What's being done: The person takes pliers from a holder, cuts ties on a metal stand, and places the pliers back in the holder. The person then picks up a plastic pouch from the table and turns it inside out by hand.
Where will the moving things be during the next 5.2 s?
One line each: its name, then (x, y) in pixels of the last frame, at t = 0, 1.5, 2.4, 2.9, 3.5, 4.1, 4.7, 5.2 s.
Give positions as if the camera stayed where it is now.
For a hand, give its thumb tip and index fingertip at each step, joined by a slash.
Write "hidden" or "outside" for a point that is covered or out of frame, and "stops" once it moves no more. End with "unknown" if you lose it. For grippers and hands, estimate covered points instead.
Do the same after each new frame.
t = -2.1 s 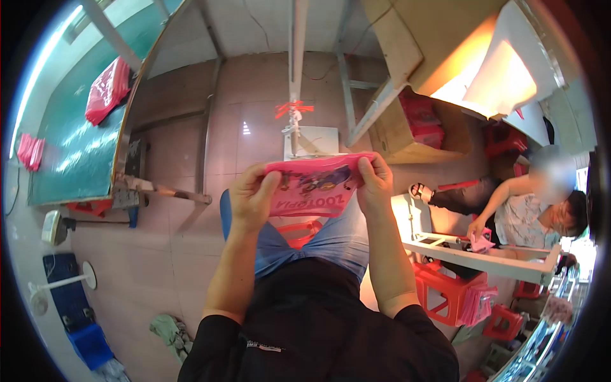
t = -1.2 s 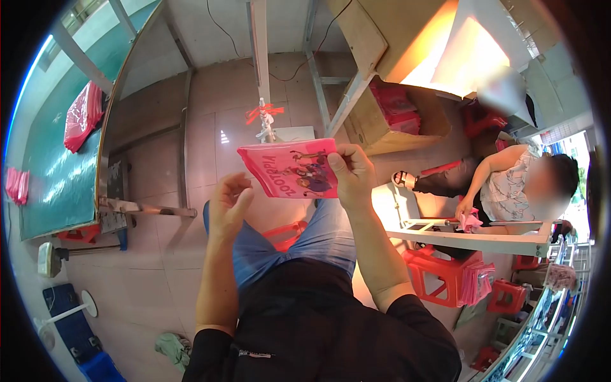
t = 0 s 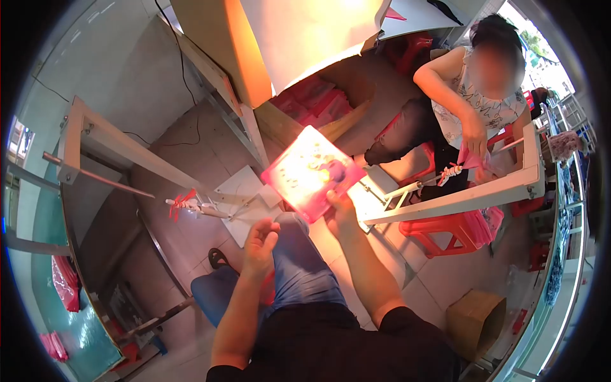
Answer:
pink printed plastic pouch: (312, 173) (291, 144) (328, 95) (282, 166) (279, 223) (278, 220) stops
left hand: (272, 234)/(268, 220) (294, 165)/(292, 156) (292, 245)/(287, 230) (295, 205)/(285, 187) (274, 233)/(278, 233) (273, 229)/(275, 226) stops
right hand: (330, 193)/(327, 173) (289, 199)/(305, 166) (352, 110)/(354, 93) (305, 197)/(299, 178) (281, 74)/(280, 72) (282, 71)/(281, 68) (282, 61)/(281, 58) (291, 55)/(288, 51)

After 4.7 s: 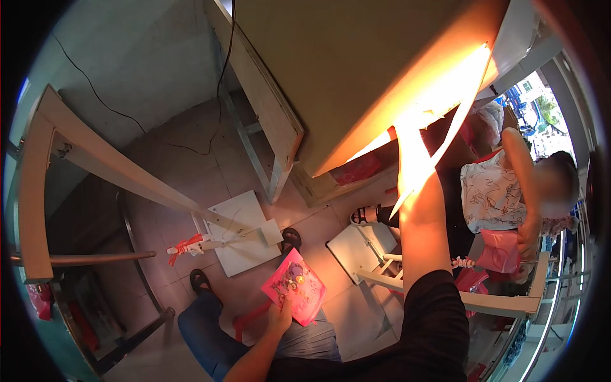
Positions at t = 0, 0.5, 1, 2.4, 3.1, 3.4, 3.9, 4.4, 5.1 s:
pink printed plastic pouch: (294, 286) (294, 286) (297, 287) (295, 288) (263, 306) (281, 303) (320, 293) (400, 222) hidden
pink printed plastic pouch: hidden hidden hidden hidden (319, 310) (272, 352) (286, 343) (293, 335) (271, 328)
left hand: (287, 297)/(289, 293) (288, 298)/(290, 295) (289, 300)/(291, 297) (290, 300)/(292, 296) (281, 322)/(257, 293) (245, 338)/(255, 311) (275, 352)/(270, 333) (283, 338)/(282, 320) (261, 334)/(259, 313)
right hand: (364, 121)/(362, 115) (377, 119)/(375, 112) (395, 126)/(391, 118) (411, 128)/(404, 119) (355, 296)/(339, 290) (296, 325)/(295, 322) (343, 309)/(336, 298) (413, 245)/(412, 229) (429, 155)/(427, 149)

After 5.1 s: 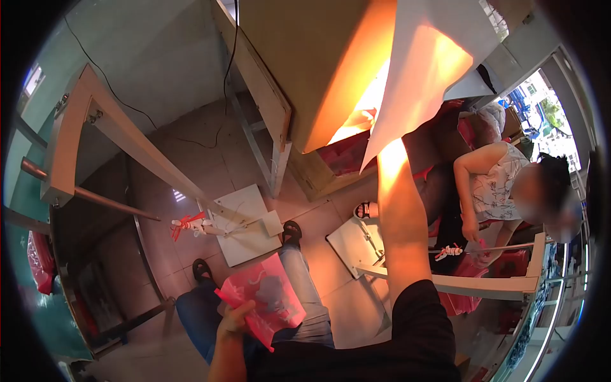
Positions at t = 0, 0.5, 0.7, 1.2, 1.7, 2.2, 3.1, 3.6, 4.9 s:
pink printed plastic pouch: (263, 298) (254, 296) (243, 307) (222, 318) (206, 330) (210, 347) outside (231, 380) (238, 372)
left hand: (252, 303)/(253, 284) (240, 297)/(243, 282) (228, 305)/(234, 290) (200, 325)/(199, 315) (221, 342)/(215, 335) (207, 360)/(202, 355) (217, 381)/(214, 378) (223, 378)/(221, 377) (227, 373)/(222, 370)
right hand: (412, 138)/(410, 133) (371, 142)/(368, 138) (288, 262)/(277, 251) (249, 294)/(248, 291) (220, 339)/(207, 335) (220, 351)/(208, 355) (231, 368)/(225, 365) (239, 371)/(234, 370) (255, 363)/(258, 354)

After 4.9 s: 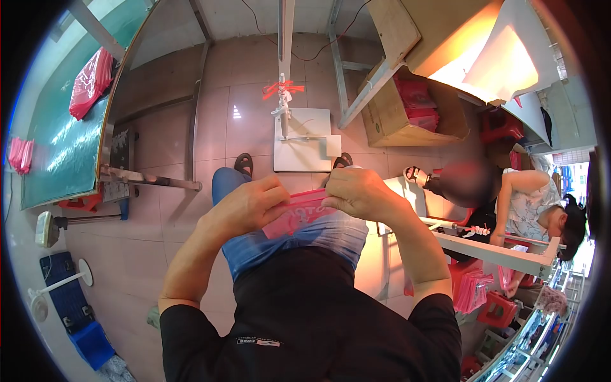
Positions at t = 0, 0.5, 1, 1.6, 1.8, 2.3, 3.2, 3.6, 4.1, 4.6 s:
pink printed plastic pouch: (299, 212) (305, 195) (315, 170) (300, 99) (300, 102) (296, 102) (308, 127) (311, 126) (310, 138) (312, 110)
left hand: (285, 210)/(283, 202) (294, 193)/(293, 185) (290, 141)/(293, 140) (278, 79)/(280, 79) (279, 91)/(280, 90) (291, 92)/(290, 84) (300, 109)/(301, 104) (302, 114)/(303, 110) (289, 114)/(292, 112) (281, 78)/(284, 75)
right hand: (326, 204)/(335, 195) (328, 192)/(337, 184) (314, 128)/(301, 129) (289, 68)/(287, 68) (299, 72)/(295, 72) (305, 91)/(303, 90) (307, 104)/(309, 99) (310, 105)/(311, 99) (320, 106)/(308, 98) (302, 98)/(296, 96)

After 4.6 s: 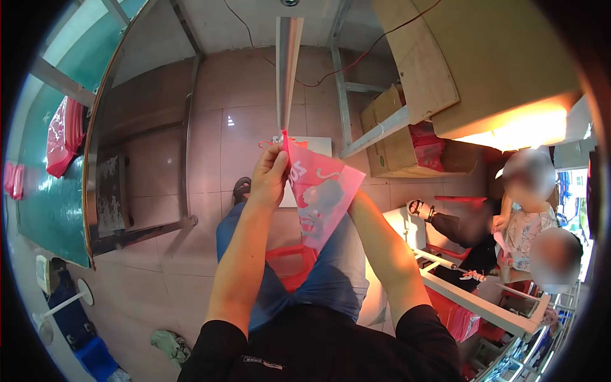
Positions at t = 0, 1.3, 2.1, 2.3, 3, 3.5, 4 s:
pink printed plastic pouch: (320, 191) (293, 174) (291, 175) (289, 173) (293, 173) (283, 164) (279, 158)
left hand: (282, 152)/(286, 146) (274, 151)/(275, 156) (276, 153)/(274, 161) (276, 153)/(274, 160) (278, 153)/(277, 160) (271, 148)/(274, 153) (273, 138)/(275, 140)
right hand: (307, 170)/(300, 165) (292, 156)/(288, 160) (295, 162)/(286, 163) (295, 163)/(286, 164) (288, 152)/(285, 149) (283, 159)/(289, 158) (281, 156)/(285, 152)

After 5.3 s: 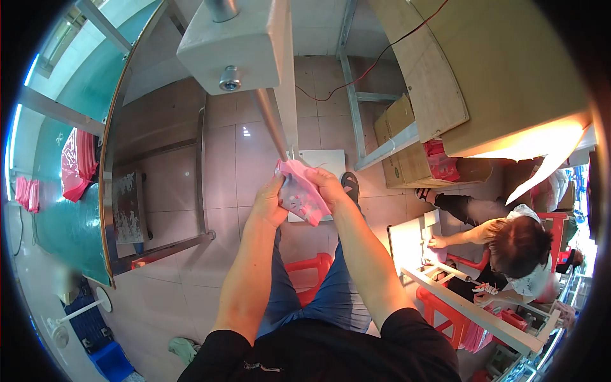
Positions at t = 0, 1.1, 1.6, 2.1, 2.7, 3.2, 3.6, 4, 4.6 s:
pink printed plastic pouch: (301, 191) (298, 182) (285, 185) (296, 187) (291, 181) (271, 190) (289, 195) (283, 193) (283, 188)
left hand: (281, 172)/(290, 168) (264, 151)/(268, 149) (242, 154)/(248, 158) (261, 163)/(266, 166) (262, 171)/(268, 171) (253, 210)/(254, 204) (254, 212)/(262, 201) (274, 190)/(274, 188) (273, 178)/(276, 178)
right hand: (306, 170)/(300, 172) (302, 138)/(296, 130) (288, 151)/(284, 146) (309, 157)/(304, 152) (295, 155)/(293, 155) (314, 188)/(296, 188) (309, 183)/(300, 181) (295, 173)/(291, 176) (291, 165)/(286, 169)

